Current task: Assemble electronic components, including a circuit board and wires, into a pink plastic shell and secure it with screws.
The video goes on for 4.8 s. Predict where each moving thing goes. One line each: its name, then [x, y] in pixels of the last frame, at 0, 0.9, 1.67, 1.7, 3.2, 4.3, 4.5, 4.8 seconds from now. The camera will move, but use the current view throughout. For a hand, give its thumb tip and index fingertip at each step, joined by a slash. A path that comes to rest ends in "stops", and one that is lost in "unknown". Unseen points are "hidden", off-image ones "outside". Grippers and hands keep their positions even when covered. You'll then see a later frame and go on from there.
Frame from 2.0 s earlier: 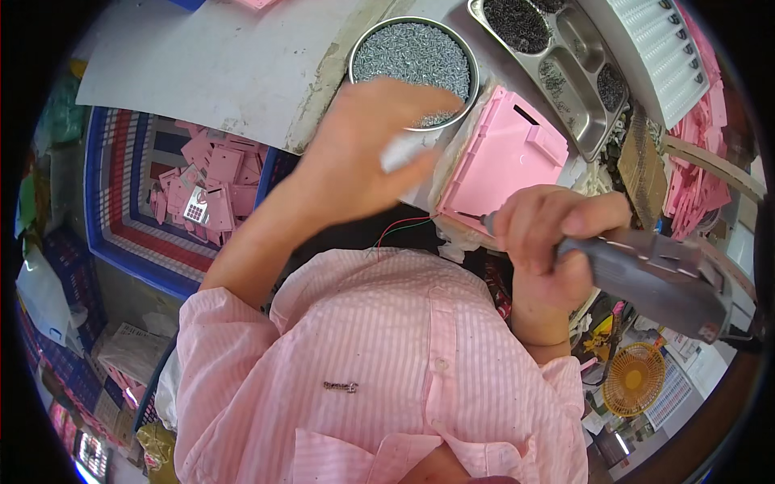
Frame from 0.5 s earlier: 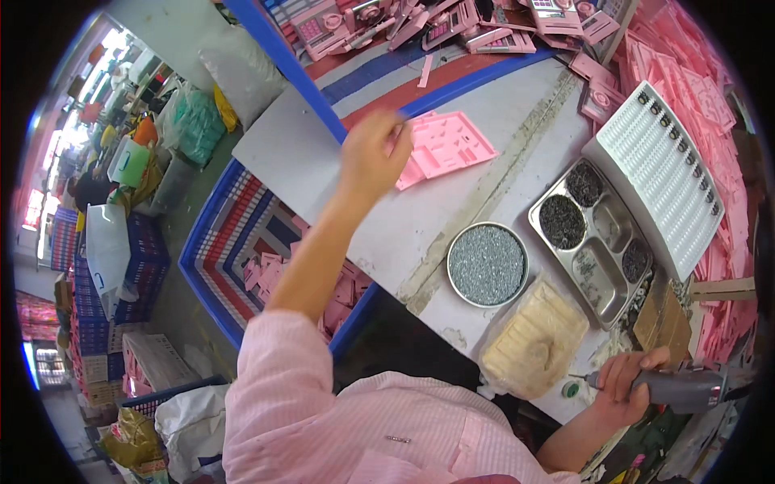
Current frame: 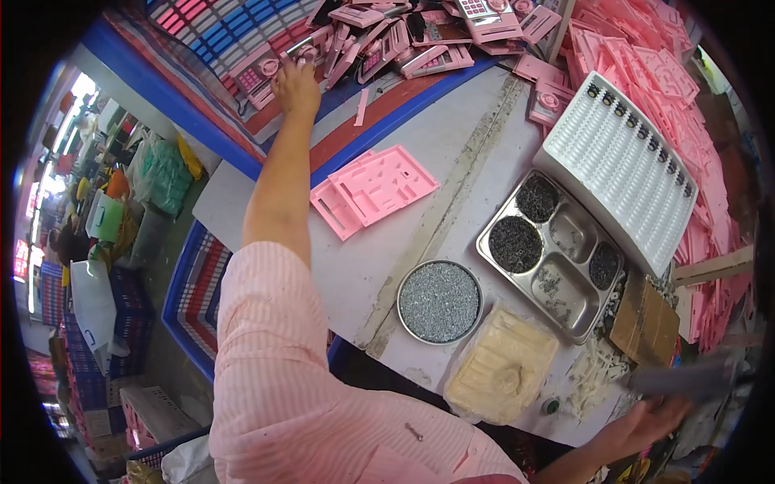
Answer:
grey electric screwdriver: [681, 381] hidden [659, 295] stops
left hand: [307, 78]/[309, 68] [456, 399]/[466, 396] [490, 420]/[511, 400] [488, 423]/[508, 406] [445, 404]/[450, 395] [442, 400]/[450, 392] stops
right hand: [649, 408]/[682, 390] [536, 371]/[550, 372] [492, 448]/[487, 434] [489, 461]/[483, 446] [645, 299]/[646, 293] [511, 406]/[519, 398] [502, 404]/[511, 398] [498, 404]/[510, 404]

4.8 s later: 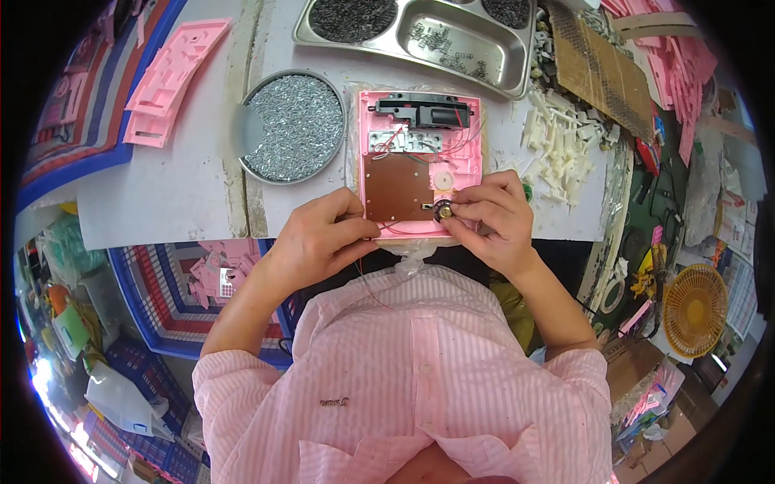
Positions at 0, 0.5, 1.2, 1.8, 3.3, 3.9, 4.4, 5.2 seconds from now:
small white plastic latch: hidden [505, 170] [581, 166] [467, 250] [446, 181] [441, 185] [447, 179] [447, 179]
taped brown cardboard sheet: [599, 73] [599, 73] [599, 73] [599, 73] [599, 73] [599, 73] [615, 79] [658, 105]
left hand: [369, 248]/[373, 231] [364, 258]/[375, 233] [489, 28]/[487, 23] [433, 248]/[447, 241] [416, 220]/[442, 184] [413, 220]/[436, 188] [562, 75]/[544, 75] [610, 118]/[615, 109]
right hand: [448, 219]/[461, 213] [522, 182]/[514, 152] [578, 170]/[582, 153] [466, 269]/[474, 240] [561, 143]/[561, 127] [582, 156]/[580, 131] [599, 162]/[601, 145] [582, 174]/[585, 166]

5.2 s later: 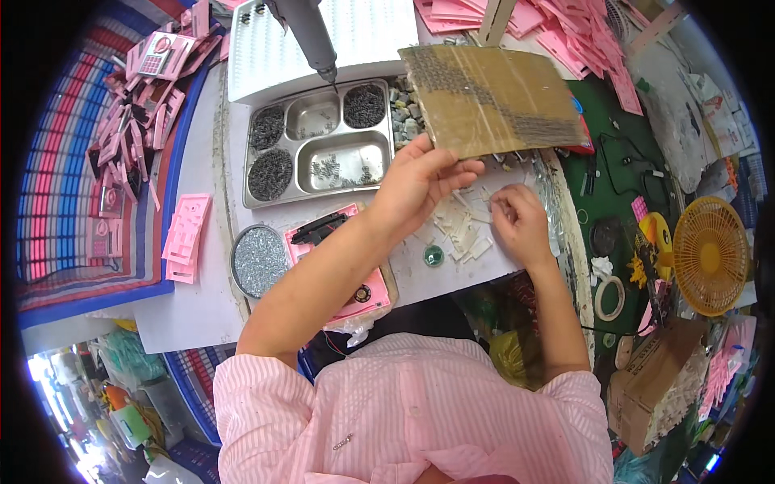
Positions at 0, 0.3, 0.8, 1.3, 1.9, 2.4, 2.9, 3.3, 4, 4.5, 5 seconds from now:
taped brown cardboard sheet: [493, 99] [542, 61] outside [475, 21] [475, 69] [484, 93] [487, 110] [519, 116] [513, 124] [494, 111] [541, 114]
left hand: [454, 151]/[461, 137] [479, 103]/[489, 95] [403, 26]/[430, 17] [392, 60]/[409, 55] [398, 108]/[408, 98] [409, 130]/[416, 125] [444, 174]/[439, 174] [399, 143]/[381, 141] [410, 137]/[396, 133] [417, 152]/[412, 129] [477, 150]/[454, 110]
right hand: [497, 206]/[497, 197] [427, 111]/[428, 94] [435, 52]/[437, 31] [467, 107]/[467, 91] [468, 104]/[468, 76] [508, 156]/[515, 138] [545, 147]/[537, 144] [574, 155]/[568, 156] [567, 153]/[559, 152] [550, 139]/[543, 137] [589, 161]/[584, 159]

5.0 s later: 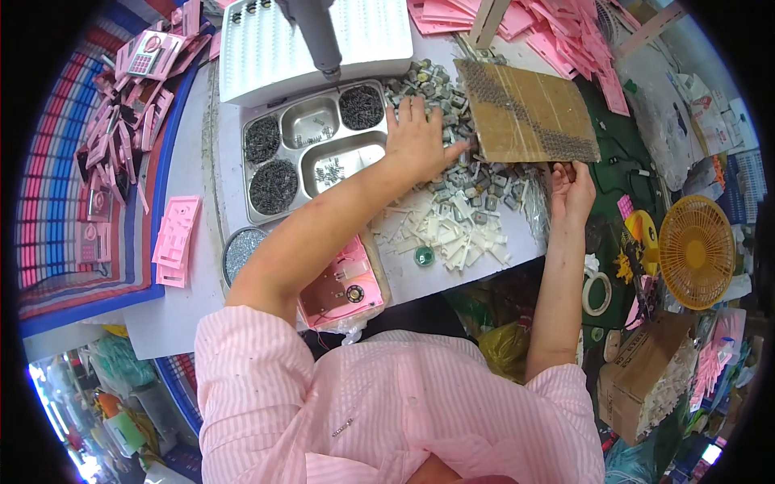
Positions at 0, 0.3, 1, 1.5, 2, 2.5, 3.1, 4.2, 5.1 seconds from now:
taped brown cardboard sheet: [528, 114] [539, 116] [477, 123] [478, 117] [446, 118] [419, 173] [433, 186] [445, 135] [455, 134]
red and blue toy package: [560, 117] [560, 117] [560, 117] [560, 117] [560, 117] [560, 117] [536, 121] [525, 108] [530, 96]
left hand: [465, 151]/[442, 112] [476, 274]/[509, 253] [432, 278]/[444, 222] [377, 220]/[371, 186] [379, 150]/[386, 138] [318, 225]/[328, 204] [335, 231]/[347, 207] [376, 158]/[369, 141] [378, 158]/[371, 137]
right hand: [576, 161]/[571, 158] [582, 169]/[577, 167] [530, 153]/[525, 152] [527, 150]/[521, 147] [548, 136]/[540, 140] [472, 68]/[488, 55] [527, 105]/[542, 93] [492, 70]/[492, 65] [529, 58]/[529, 56]

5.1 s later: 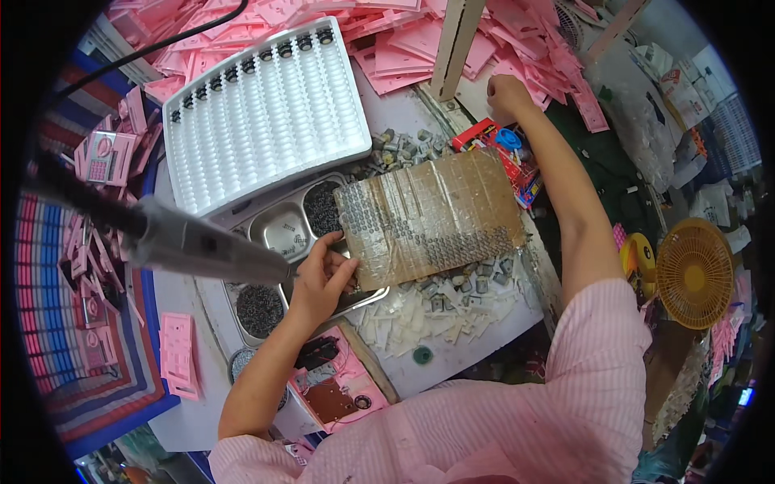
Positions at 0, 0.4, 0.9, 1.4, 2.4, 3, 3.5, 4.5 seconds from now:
left hand: [353, 262]/[342, 237] [332, 272]/[320, 242] [307, 280]/[294, 251] [303, 290]/[294, 261] [266, 304]/[259, 279] [225, 324]/[219, 306] [224, 333]/[218, 315] [212, 335]/[211, 323]
right hand: [492, 94]/[492, 91] [484, 198]/[477, 191] [455, 95]/[453, 92] [431, 198]/[430, 189] [440, 186]/[434, 179] [544, 140]/[540, 128] [519, 120]/[517, 117] [517, 127]/[514, 122]

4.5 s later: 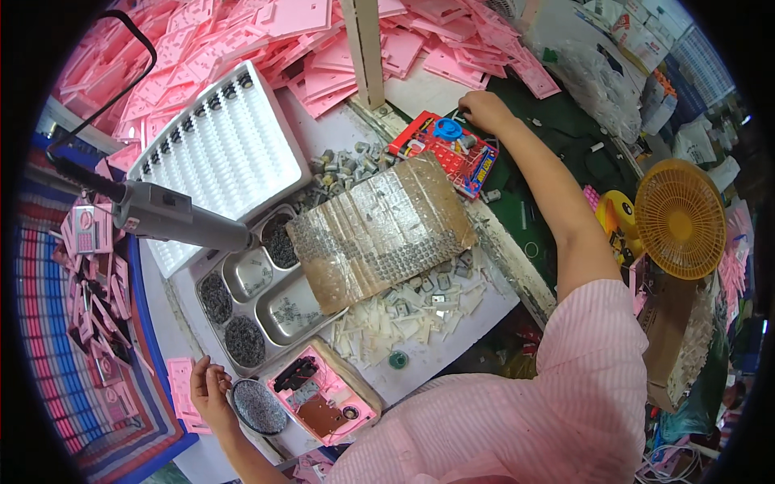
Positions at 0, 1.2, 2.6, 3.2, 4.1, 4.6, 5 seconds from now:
taped brown cardboard sheet: [380, 232] [380, 232] [375, 208] [398, 171] [373, 204] stops
left hand: [210, 369]/[208, 357] [205, 383]/[203, 372] [239, 460]/[235, 448] [247, 460]/[244, 451] [247, 452]/[243, 438] [341, 439]/[335, 437] [350, 427]/[347, 423]
right hand: [467, 112]/[463, 108] [497, 118]/[494, 112] [466, 192]/[461, 183] [483, 146]/[480, 139] [507, 226]/[500, 215] [440, 330]/[434, 320] [410, 348]/[407, 326]

